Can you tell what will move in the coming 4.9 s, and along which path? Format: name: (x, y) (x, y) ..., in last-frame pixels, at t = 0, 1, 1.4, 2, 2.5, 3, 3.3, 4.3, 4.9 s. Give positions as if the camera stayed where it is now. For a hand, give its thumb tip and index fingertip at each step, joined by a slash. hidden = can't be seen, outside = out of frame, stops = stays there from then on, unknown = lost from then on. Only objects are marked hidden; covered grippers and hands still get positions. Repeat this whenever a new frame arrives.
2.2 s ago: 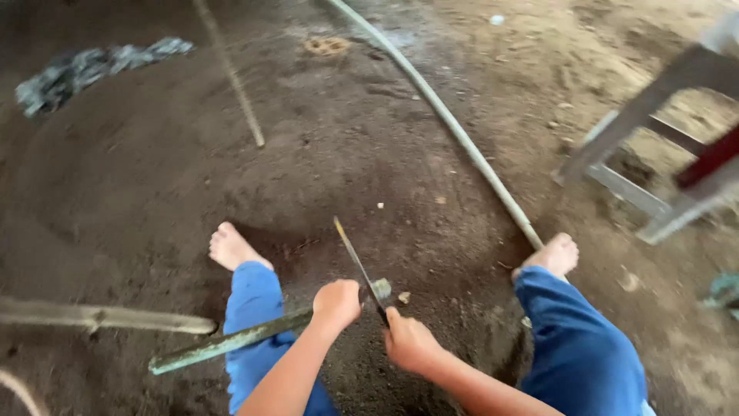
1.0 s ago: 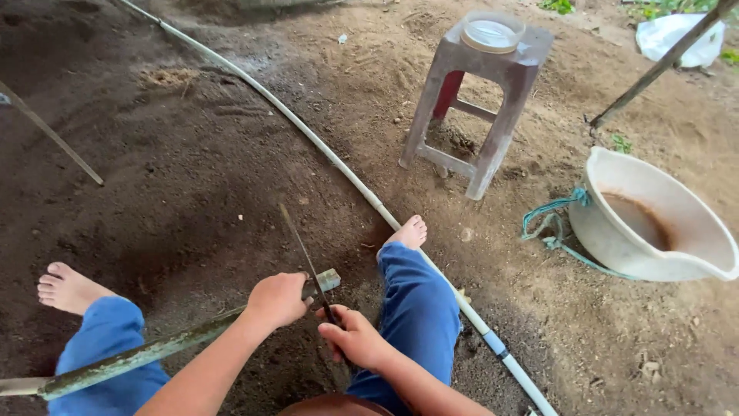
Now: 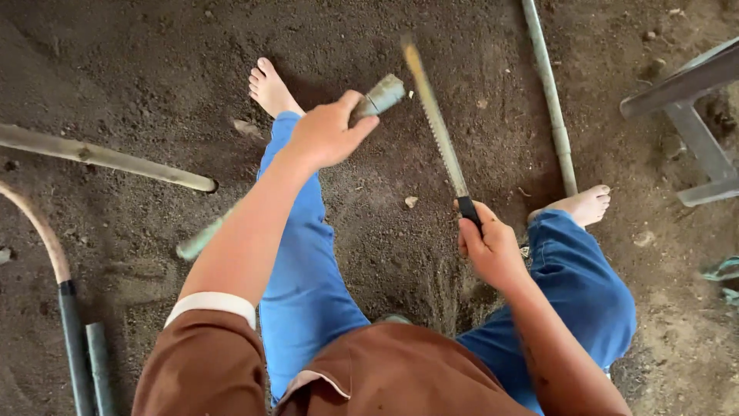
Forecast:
mossy green pipe: (289, 171) (273, 173) (268, 175) (320, 190) (345, 200) (280, 166) (270, 174) (272, 180) (274, 190)
black-handled serrated knife: (446, 153) (414, 160) (417, 154) (426, 121) (407, 120) (440, 120) (426, 146) (375, 137) (371, 133)
left hand: (373, 119)/(360, 108) (370, 145)/(352, 140) (368, 153)/(350, 146) (418, 221)/(423, 179) (437, 242)/(459, 168) (377, 144)/(359, 126) (362, 147)/(347, 131) (367, 149)/(355, 134) (358, 160)/(354, 157)
right hand: (466, 219)/(457, 205) (431, 224)/(423, 209) (429, 221)/(428, 203) (448, 179)/(457, 154) (432, 170)/(439, 146) (460, 175)/(440, 175) (435, 206)/(434, 190) (405, 201)/(405, 184) (399, 200)/(404, 183)

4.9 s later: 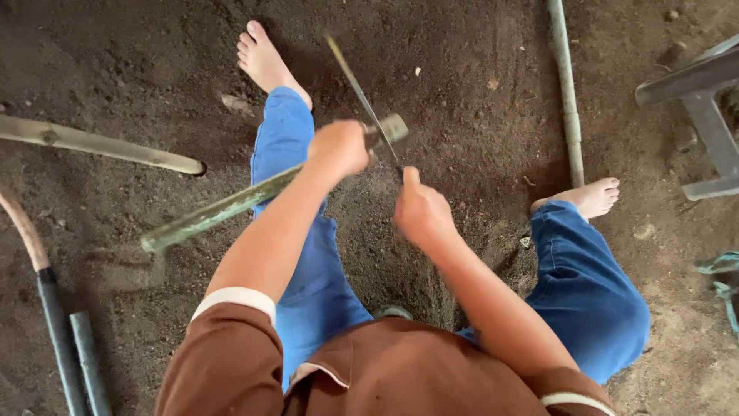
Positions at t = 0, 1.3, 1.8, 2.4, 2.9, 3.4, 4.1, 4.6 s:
mossy green pipe: (275, 185) (293, 166) (303, 134) (307, 173) (270, 189) (255, 201) (254, 204) (261, 210)
black-handled serrated knife: (376, 125) (406, 137) (404, 130) (403, 123) (389, 153) (386, 169) (376, 169) (379, 166)
left hand: (362, 153)/(357, 149) (269, 59)/(233, 41) (306, 43)/(299, 42) (374, 147)/(369, 146) (351, 157)/(349, 160) (345, 166)/(339, 178) (336, 164)/(332, 170) (343, 168)/(338, 172)
right hand: (405, 195)/(409, 177) (429, 193)/(429, 185) unknown

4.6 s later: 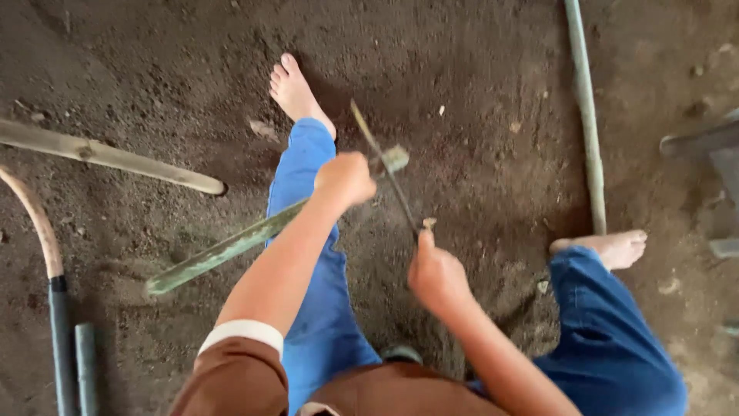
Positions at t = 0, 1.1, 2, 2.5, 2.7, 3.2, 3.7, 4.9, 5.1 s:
mossy green pipe: (277, 222) (294, 206) (292, 211) (286, 212) (289, 216) (285, 218) (281, 219) (287, 213) (286, 213)
black-handled serrated knife: (395, 186) (422, 160) (400, 160) (397, 169) (398, 164) (396, 168) (401, 161) (401, 164) (396, 168)
left hand: (360, 186)/(354, 189) (377, 179)/(371, 180) (386, 177)/(377, 167) (384, 172)/(370, 162) (387, 186)/(380, 176) (377, 180)/(373, 173) (379, 182)/(370, 174) (390, 189)/(377, 170) (386, 184)/(376, 166)
right hand: (420, 258)/(423, 242) (434, 248)/(430, 235) (425, 234)/(428, 220) (424, 241)/(426, 230) (424, 231)/(425, 221) (422, 233)/(427, 218) (424, 236)/(427, 224) (416, 233)/(411, 225) (422, 237)/(404, 233)

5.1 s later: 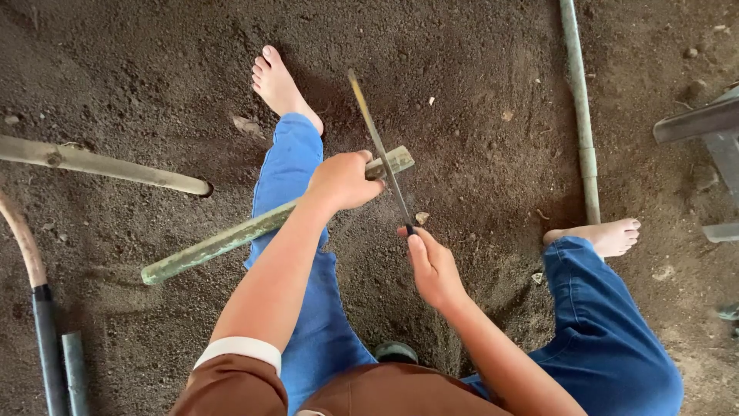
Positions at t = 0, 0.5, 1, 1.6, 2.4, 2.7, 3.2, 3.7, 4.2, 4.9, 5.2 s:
mossy green pipe: (277, 216) (278, 215) (275, 216) (279, 219) (275, 213) (275, 212) (273, 209) (272, 202) (275, 200) (275, 193) (274, 204)
black-handled serrated knife: (388, 169) (388, 179) (389, 186) (391, 188) (393, 186) (393, 184) (389, 183) (393, 174) (396, 173) (392, 155) (391, 176)
left hand: (378, 185)/(368, 167) (371, 181)/(362, 162) (372, 183)/(363, 170) (374, 185)/(366, 171) (372, 180)/(363, 165) (375, 176)/(364, 162) (363, 161)/(355, 161) (366, 154)/(357, 151) (366, 153)/(359, 148) (374, 163)/(367, 161) (368, 171)/(363, 167)
right hand: (415, 238)/(397, 234) (418, 239)/(397, 253) (417, 246)/(400, 262) (418, 245)/(402, 263) (414, 241)/(399, 259) (415, 239)/(399, 255) (411, 239)/(400, 256) (414, 227)/(403, 247) (417, 223)/(406, 243) (414, 211)/(403, 232) (415, 224)/(404, 245)

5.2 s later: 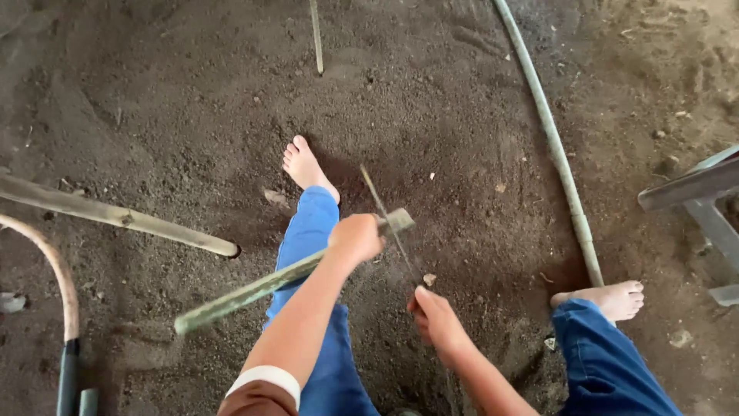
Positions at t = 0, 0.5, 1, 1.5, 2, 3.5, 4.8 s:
mossy green pipe: (294, 272) (308, 278) (298, 271) (310, 271) (300, 271) (307, 257) (307, 266)
black-handled serrated knife: (400, 245) (405, 240) (400, 244) (411, 238) (403, 244) (416, 243) (412, 231)
left hand: (378, 241)/(374, 238) (388, 253)/(388, 246) (375, 234)/(373, 237) (388, 249)/(385, 251) (382, 239)/(379, 238) (394, 235)/(390, 228) (399, 252)/(389, 248)
right hand: (422, 289)/(414, 310) (425, 284)/(412, 305) (420, 288)/(414, 309) (426, 278)/(417, 300) (423, 284)/(417, 307) (434, 275)/(426, 297) (423, 288)/(417, 303)

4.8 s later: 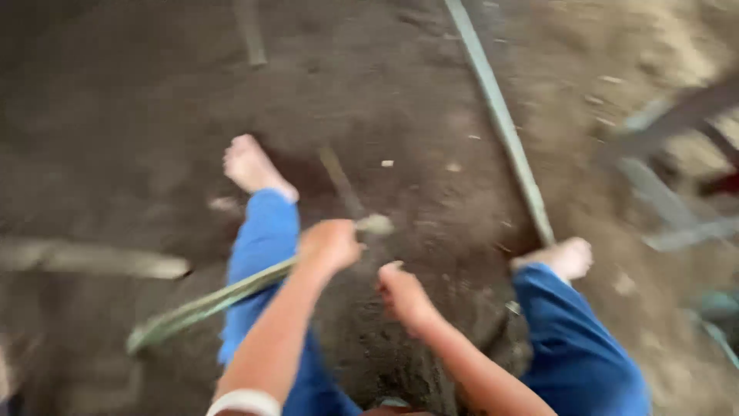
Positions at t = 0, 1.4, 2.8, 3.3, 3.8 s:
mossy green pipe: (261, 280) (277, 260) (292, 231) (251, 306) (252, 294)
black-handled serrated knife: (364, 225) (356, 228) (352, 240) (358, 259) (370, 258)
left hand: (354, 248)/(345, 245) (345, 222)/(331, 227) (329, 222)/(311, 231) (348, 257)/(331, 251) (352, 252)/(336, 238)
right hand: (383, 279)/(380, 296) (381, 270)/(377, 292) (385, 279)/(385, 304) (388, 296)/(385, 320) (412, 303)/(403, 328)

